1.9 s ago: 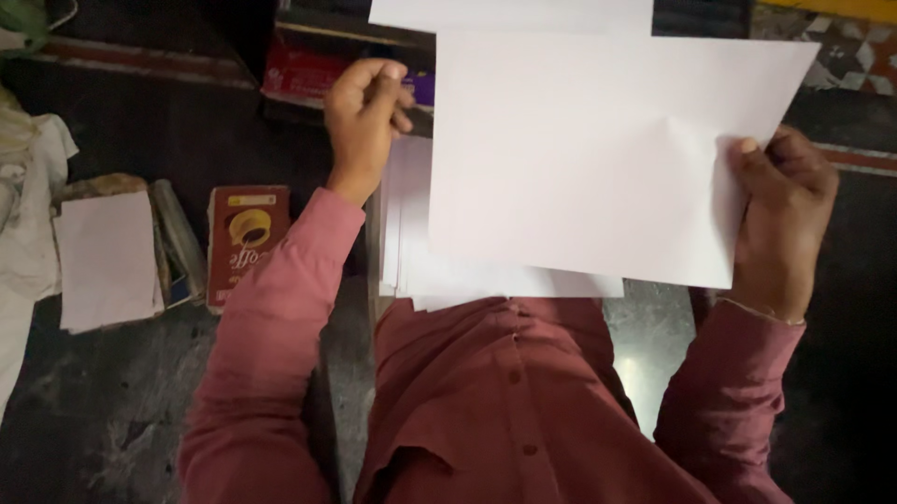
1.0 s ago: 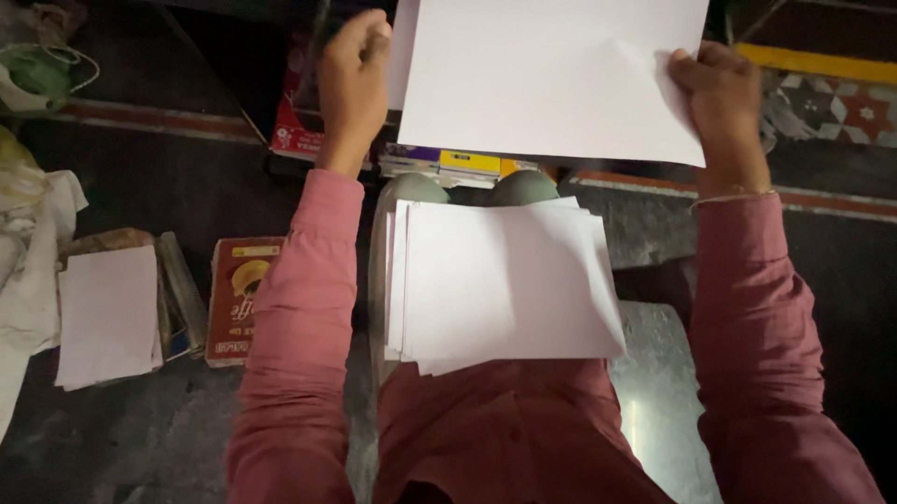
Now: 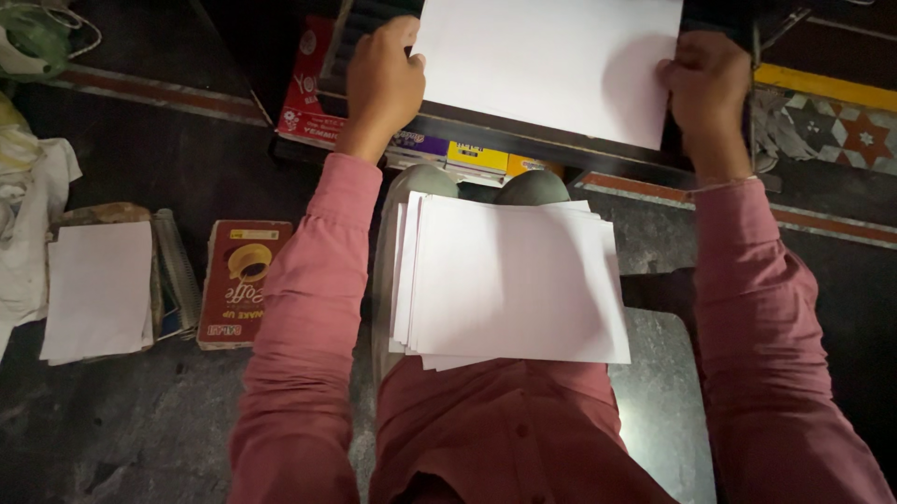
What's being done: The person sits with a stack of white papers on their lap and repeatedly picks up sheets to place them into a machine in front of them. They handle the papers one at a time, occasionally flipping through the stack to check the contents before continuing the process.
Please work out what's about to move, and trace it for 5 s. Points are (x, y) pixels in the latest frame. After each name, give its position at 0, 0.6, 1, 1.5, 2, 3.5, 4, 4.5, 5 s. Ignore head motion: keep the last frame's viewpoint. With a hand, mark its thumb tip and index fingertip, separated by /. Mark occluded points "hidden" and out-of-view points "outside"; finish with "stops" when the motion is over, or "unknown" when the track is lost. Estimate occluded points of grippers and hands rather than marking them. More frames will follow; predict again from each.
white paper sheet: (547, 56) (544, 58) (542, 58) (544, 56) (551, 54) (543, 62) (541, 62) (611, 126) (611, 126)
left hand: (420, 55)/(417, 25) (410, 42)/(415, 45) (410, 43)/(415, 41) (409, 40)/(417, 32) (411, 48)/(422, 32) (418, 59)/(418, 38) (416, 59)/(415, 37) (408, 57)/(406, 34) (479, 172)/(490, 163)
right hand: (664, 62)/(676, 42) (670, 65)/(679, 34) (666, 67)/(679, 45) (675, 92)/(675, 86) (680, 95)/(674, 97) (654, 17)/(653, 19) (660, 34)/(661, 15) (630, 164)/(666, 118) (625, 173)/(670, 125)

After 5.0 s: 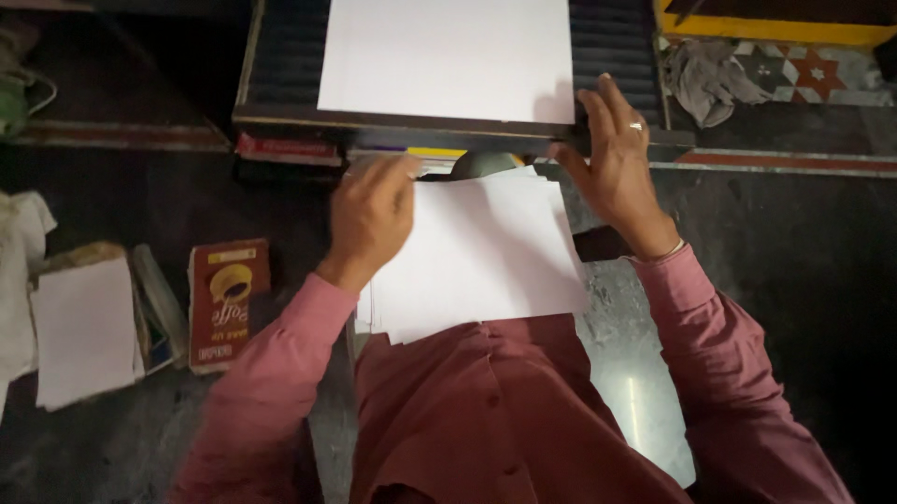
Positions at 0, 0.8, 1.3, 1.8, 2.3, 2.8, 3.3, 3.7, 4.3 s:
white paper sheet: (476, 252) (476, 252) (476, 252) (476, 252) (486, 255) (490, 255) (497, 251) (495, 248) (507, 236)
left hand: (404, 172)/(412, 161) (410, 207)/(398, 177) (413, 220)/(395, 178) (414, 222)/(398, 180) (403, 192)/(407, 179) (403, 195)/(407, 173) (421, 191)/(408, 194) (408, 183)/(408, 182) (395, 167)/(396, 164)
right hand: (554, 149)/(588, 95) (586, 156)/(603, 116) (565, 176)/(564, 174) (567, 173)/(567, 172) (560, 173)/(554, 170) (558, 177)/(560, 176) (560, 177)/(563, 175) (563, 185)/(571, 160) (610, 185)/(605, 176)

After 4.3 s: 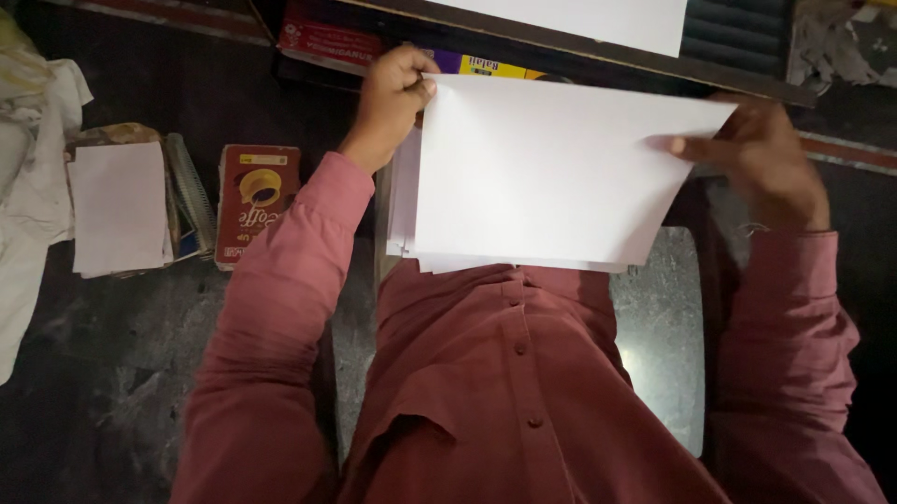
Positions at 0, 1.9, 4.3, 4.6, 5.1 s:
white paper sheet: (549, 171) outside (558, 33) stops
left hand: (435, 82)/(438, 77) outside outside outside (437, 107)/(455, 94)
right hand: (671, 137)/(667, 127) outside outside (695, 45)/(700, 40) (682, 83)/(698, 69)

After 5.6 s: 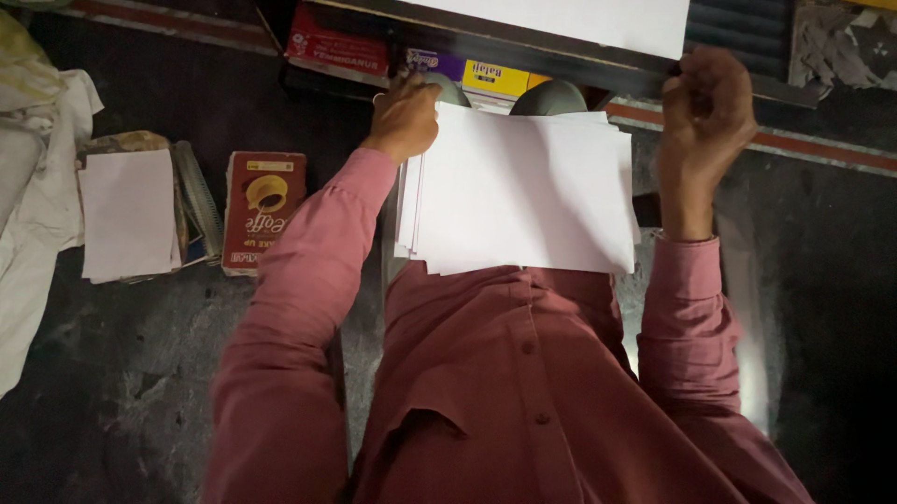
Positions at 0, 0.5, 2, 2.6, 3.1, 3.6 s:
white paper sheet: (526, 190) (526, 190) (528, 192) (561, 178) (564, 173) (602, 142)
left hand: (427, 114)/(438, 93) (449, 139)/(432, 108) (445, 111)/(444, 110) (447, 89)/(451, 81) (445, 77)/(451, 71) (425, 30)/(434, 39)
right hand: (681, 78)/(689, 61) (680, 77)/(689, 68) (678, 88)/(689, 66) (692, 144)/(703, 122) (688, 144)/(686, 138) (751, 117)/(741, 115)

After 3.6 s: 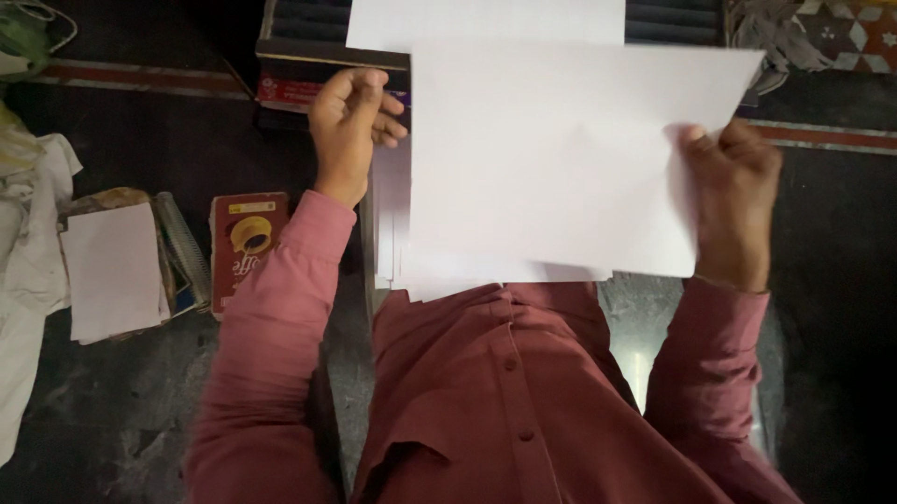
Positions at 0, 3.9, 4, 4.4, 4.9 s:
white paper sheet: (563, 158) (480, 5) (476, 3) (592, 96) (592, 96)
left hand: (375, 77)/(385, 83) outside outside outside (386, 44)/(392, 21)

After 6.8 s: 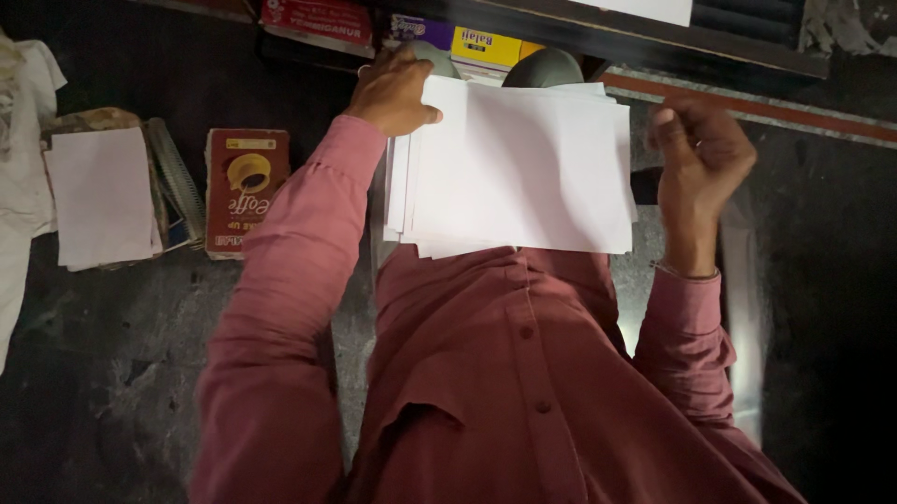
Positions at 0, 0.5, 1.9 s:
white paper sheet: (519, 168) (521, 168) (540, 148)
left hand: (439, 118)/(427, 67) (434, 114)/(430, 71) (431, 55)/(428, 52)
right hand: (662, 110)/(660, 112) (644, 117)/(643, 115) (656, 122)/(661, 136)

